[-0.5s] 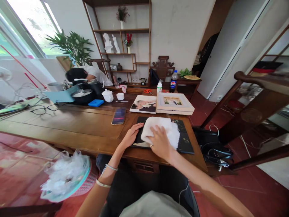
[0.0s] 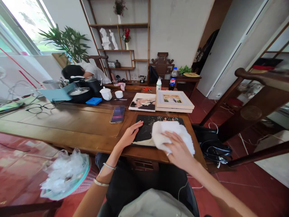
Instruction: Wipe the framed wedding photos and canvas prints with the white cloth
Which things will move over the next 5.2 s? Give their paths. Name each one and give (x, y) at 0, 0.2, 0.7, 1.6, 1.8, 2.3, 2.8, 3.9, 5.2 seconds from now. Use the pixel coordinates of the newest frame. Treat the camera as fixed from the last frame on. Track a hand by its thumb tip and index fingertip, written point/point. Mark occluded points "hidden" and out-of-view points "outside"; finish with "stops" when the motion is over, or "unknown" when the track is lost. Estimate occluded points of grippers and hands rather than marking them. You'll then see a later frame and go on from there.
white cloth: (172, 136) (184, 125) (173, 132) (180, 133) (179, 120) (181, 143) (177, 120) (157, 141) (180, 132)
right hand: (167, 150)/(160, 146) (176, 134)/(173, 131) (169, 146)/(163, 143) (177, 146)/(173, 145) (172, 127)/(170, 124) (178, 158)/(172, 157) (169, 127)/(168, 124) (147, 158)/(143, 152) (175, 142)/(173, 141)

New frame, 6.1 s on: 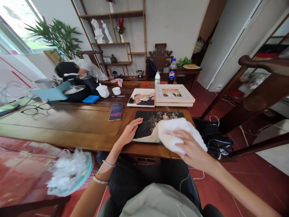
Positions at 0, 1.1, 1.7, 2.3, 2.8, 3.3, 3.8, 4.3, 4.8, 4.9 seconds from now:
white cloth: (181, 135) (185, 135) (150, 136) (184, 120) (178, 138) (181, 114) (176, 130) (181, 117) (181, 124) (182, 115)
right hand: (177, 149)/(175, 150) (182, 148)/(180, 149) (136, 150)/(135, 144) (177, 126)/(176, 125) (181, 155)/(172, 155) (175, 121)/(173, 119) (177, 144)/(171, 144) (175, 124)/(173, 122) (179, 135)/(176, 135) (176, 120)/(175, 120)

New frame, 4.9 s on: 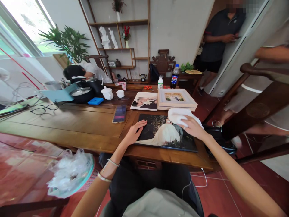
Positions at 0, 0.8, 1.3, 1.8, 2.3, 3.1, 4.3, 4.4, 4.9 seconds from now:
white cloth: (184, 119) (180, 126) (175, 142) (177, 119) (171, 131) (160, 142) (183, 120) (183, 121) (172, 140)
right hand: (179, 125)/(178, 124) (176, 136)/(173, 135) (177, 159)/(169, 158) (170, 125)/(168, 122) (169, 146)/(161, 143) (151, 158)/(146, 152) (178, 124)/(177, 123) (178, 125)/(176, 124) (174, 157)/(166, 155)

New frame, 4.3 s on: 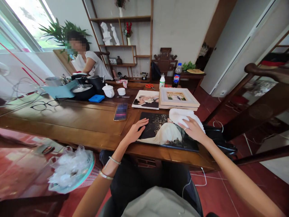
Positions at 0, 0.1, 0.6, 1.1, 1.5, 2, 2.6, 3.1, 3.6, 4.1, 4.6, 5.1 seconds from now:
white cloth: (186, 120) (186, 121) (174, 139) (182, 127) (183, 130) (183, 136) (186, 123) (184, 130) (182, 137) (176, 129) (165, 139) (163, 123)
left hand: (146, 126)/(150, 122) (146, 126)/(151, 122) (146, 126)/(151, 123) (146, 126)/(151, 122) (146, 126)/(151, 123) (146, 126)/(151, 122) (146, 126)/(151, 123) (146, 126)/(151, 122) (146, 126)/(150, 122) (144, 121)/(150, 121) (147, 124)/(151, 122) (145, 123)/(148, 116)
right hand: (180, 124)/(179, 123) (180, 124)/(178, 123) (176, 156)/(168, 154) (176, 137)/(171, 133) (179, 140)/(175, 138) (180, 152)/(174, 150) (179, 130)/(177, 129) (181, 139)/(178, 139) (181, 152)/(175, 151) (164, 137)/(161, 132) (160, 156)/(153, 150) (154, 132)/(149, 128)

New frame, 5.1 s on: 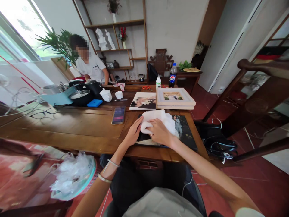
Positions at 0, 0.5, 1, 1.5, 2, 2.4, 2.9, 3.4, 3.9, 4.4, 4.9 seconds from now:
white cloth: (159, 124) (181, 129) (182, 140) (179, 117) (185, 145) (181, 120) (179, 143) (174, 119) (168, 127) (161, 141) (155, 115)
left hand: (142, 125)/(145, 117) (144, 127)/(147, 122) stops
right hand: (151, 133)/(146, 130) (176, 140)/(173, 139) (185, 157)/(172, 154) (174, 123)/(172, 121) (187, 163)/(179, 162) (175, 127)/(173, 124) (182, 160)/(172, 159) (169, 127)/(164, 124) (166, 140)/(158, 136) (151, 157)/(146, 149) (145, 116)/(145, 114)

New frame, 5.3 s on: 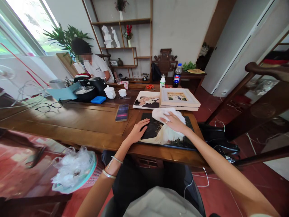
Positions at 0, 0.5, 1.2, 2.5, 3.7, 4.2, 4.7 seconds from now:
white cloth: (168, 116) (180, 135) (164, 141) (175, 124) (179, 131) (187, 133) (181, 123)
right hand: (161, 119)/(160, 115) (175, 144)/(169, 143) (164, 161)/(156, 158) (168, 134)/(163, 132) (176, 144)/(172, 143) (183, 146)/(180, 145) (175, 131)/(174, 129)

